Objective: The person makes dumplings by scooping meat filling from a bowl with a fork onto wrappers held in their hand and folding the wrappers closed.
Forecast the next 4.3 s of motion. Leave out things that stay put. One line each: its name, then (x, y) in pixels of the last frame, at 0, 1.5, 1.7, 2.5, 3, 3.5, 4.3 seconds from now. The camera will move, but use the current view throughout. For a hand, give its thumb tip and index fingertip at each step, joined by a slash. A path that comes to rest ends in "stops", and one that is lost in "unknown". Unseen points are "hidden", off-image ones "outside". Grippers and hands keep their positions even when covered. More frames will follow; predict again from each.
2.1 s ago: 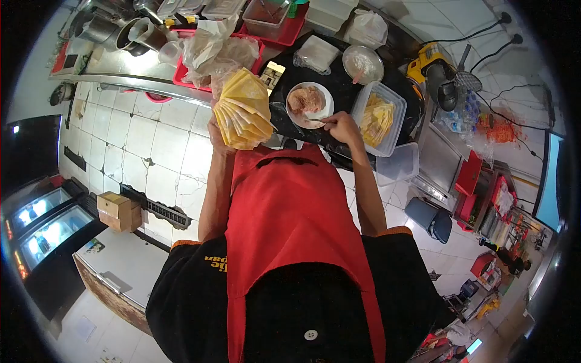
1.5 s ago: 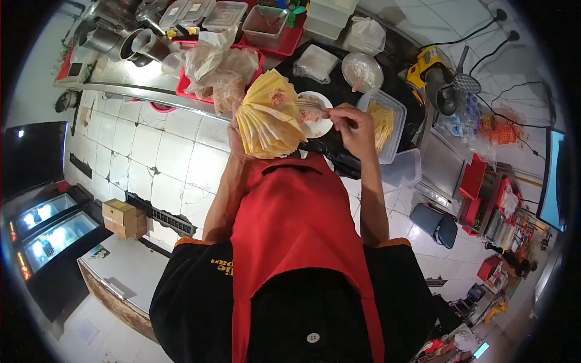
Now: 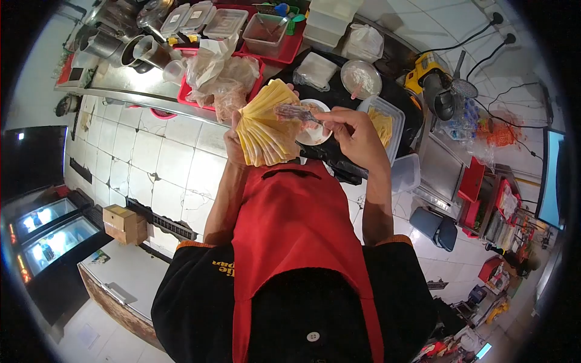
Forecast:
metal fork: (305, 114) (362, 133) (350, 132) (317, 131) (317, 133) (327, 115) (324, 114)
stack of yellow dumpling wrappers: (270, 123) (331, 125) (315, 114) (248, 131) (270, 135) (294, 117) (291, 107)
bunch of folded yellow dumplings: hidden (340, 141) (378, 134) stops
left hand: (226, 103)/(277, 83) (315, 105)/(333, 109) (299, 95)/(321, 95) (232, 125)/(246, 117) (261, 120)/(274, 120) (285, 105)/(296, 103) (279, 96)/(291, 91)
right hand: (330, 123)/(316, 114) (344, 145)/(356, 124) (391, 140)/(409, 130) (320, 133)/(324, 128) (322, 140)/(320, 134) (337, 120)/(334, 114) (336, 119)/(329, 110)

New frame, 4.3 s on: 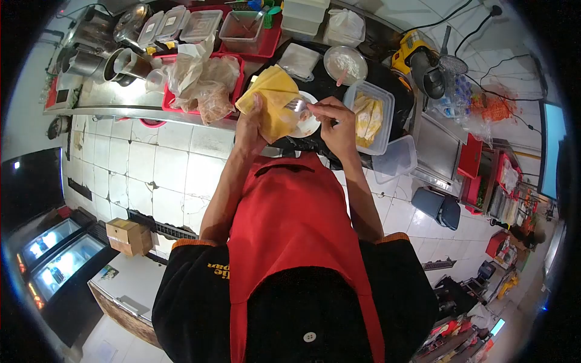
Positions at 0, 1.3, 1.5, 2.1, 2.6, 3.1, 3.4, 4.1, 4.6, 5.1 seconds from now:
metal fork: (307, 106) (301, 122) (299, 123) (301, 126) (308, 123) (298, 109) (295, 106) (283, 106) (303, 121) (300, 125)
stack of yellow dumpling wrappers: (271, 103) (231, 125) (234, 126) (241, 126) (252, 129) (262, 117) (263, 116) (274, 121) (227, 119) (234, 124)
left hand: (256, 93)/(270, 86) (212, 124)/(224, 111) (214, 123)/(228, 110) (222, 121)/(237, 109) (234, 120)/(252, 114) (240, 109)/(263, 101) (245, 111)/(257, 103) (261, 112)/(277, 107) (208, 117)/(223, 105) (213, 120)/(229, 111)
right hand: (319, 109)/(310, 101) (308, 124)/(305, 122) (306, 126)/(305, 124) (308, 129)/(305, 125) (319, 127)/(313, 122) (315, 112)/(310, 106) (313, 107)/(303, 103) (285, 121)/(292, 113) (310, 124)/(306, 120) (307, 128)/(305, 126)

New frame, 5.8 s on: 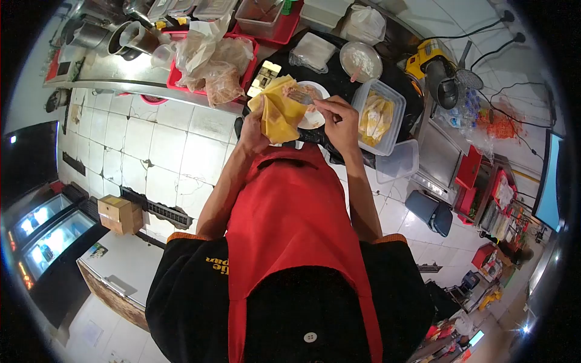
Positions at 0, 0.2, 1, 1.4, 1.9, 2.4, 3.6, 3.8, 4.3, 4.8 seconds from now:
metal fork: (310, 101) (316, 101) (310, 93) (315, 90) (321, 90) (283, 142) (309, 117) (318, 115) (319, 89) (312, 85)
stack of yellow dumpling wrappers: (280, 108) (272, 101) (275, 99) (285, 106) (292, 111) (282, 104) (242, 90) (248, 90) (274, 80) (279, 80)
left hand: (258, 96)/(281, 93) (248, 92)/(272, 87) (256, 91)/(273, 86) (271, 94)/(285, 91) (277, 97)/(292, 94) (254, 96)/(275, 90) (222, 79)/(241, 74) (230, 78)/(249, 75) (251, 65)/(277, 63) (258, 65)/(282, 65)
right hand: (321, 105)/(316, 98) (331, 107)/(327, 103) (318, 107)/(320, 99) (311, 104)/(320, 94) (319, 102)/(324, 97) (296, 140)/(292, 130) (320, 122)/(316, 118) (331, 120)/(329, 116) (332, 99)/(327, 91) (327, 94)/(317, 83)

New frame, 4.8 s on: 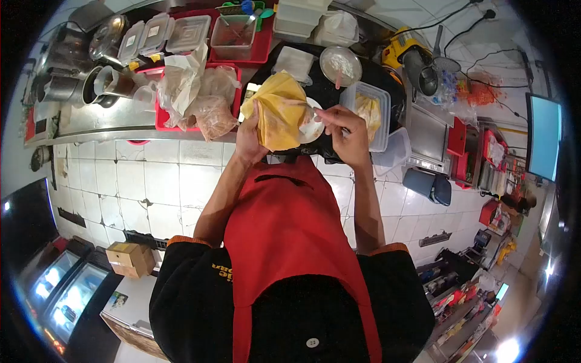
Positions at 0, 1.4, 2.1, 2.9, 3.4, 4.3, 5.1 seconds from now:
metal fork: (313, 111) (305, 131) (310, 136) (308, 116) (312, 124) (308, 135) (310, 109)
stack of yellow dumpling wrappers: (278, 110) (233, 115) (236, 118) (264, 112) (247, 108) (246, 116) (261, 112)
left hand: (255, 99)/(277, 94) (209, 109)/(225, 98) (213, 109)/(230, 100) (254, 114)/(261, 102) (220, 102)/(242, 92) (223, 108)/(239, 99) (236, 107)/(257, 99)
right hand: (328, 117)/(318, 109) (314, 135)/(309, 131) (321, 136)/(316, 133) (322, 118)/(315, 114) (323, 128)/(317, 122) (321, 136)/(316, 134) (323, 116)/(316, 110)

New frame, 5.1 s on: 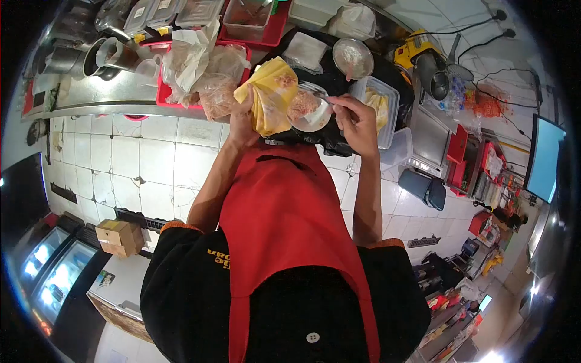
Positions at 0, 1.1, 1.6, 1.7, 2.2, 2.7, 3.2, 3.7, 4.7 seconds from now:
metal fork: (323, 96) (307, 98) (311, 96) (312, 97) (270, 133) (315, 117) (313, 124) (327, 103) (310, 95)
stack of yellow dumpling wrappers: (271, 94) (271, 92) (288, 112) (288, 113) (275, 98) (235, 94) (245, 95) (274, 102) (272, 89)
left hand: (246, 87)/(268, 81) (240, 79)/(266, 71) (282, 94)/(297, 95) (282, 96)/(297, 97) (252, 82)/(274, 80) (206, 88)/(226, 77) (218, 86)/(238, 77) (256, 85)/(274, 80) (240, 75)/(267, 66)
right hand: (336, 105)/(329, 98) (320, 106)/(314, 96) (309, 113)/(316, 109) (308, 112)/(318, 108) (284, 132)/(281, 120) (325, 123)/(317, 116) (323, 126)/(318, 123) (338, 114)/(334, 106) (328, 104)/(319, 95)

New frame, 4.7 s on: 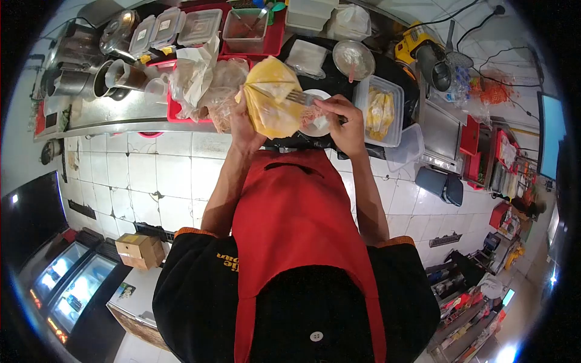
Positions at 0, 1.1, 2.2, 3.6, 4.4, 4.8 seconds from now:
metal fork: (310, 100) (319, 125) (325, 119) (338, 97) (314, 111) (316, 122)
stack of yellow dumpling wrappers: (272, 97) (238, 101) (269, 111) (266, 87) (255, 92) (251, 104)
left hand: (241, 87)/(266, 76) (209, 101)/(225, 88) (246, 99)/(265, 93) (237, 75)/(264, 64) (223, 85)/(244, 75) (222, 96)/(238, 85)
right hand: (328, 107)/(318, 98) (331, 129)/(323, 124) (342, 126)/(335, 120) (341, 98)/(338, 91) (326, 119)/(319, 110) (327, 124)/(322, 120)

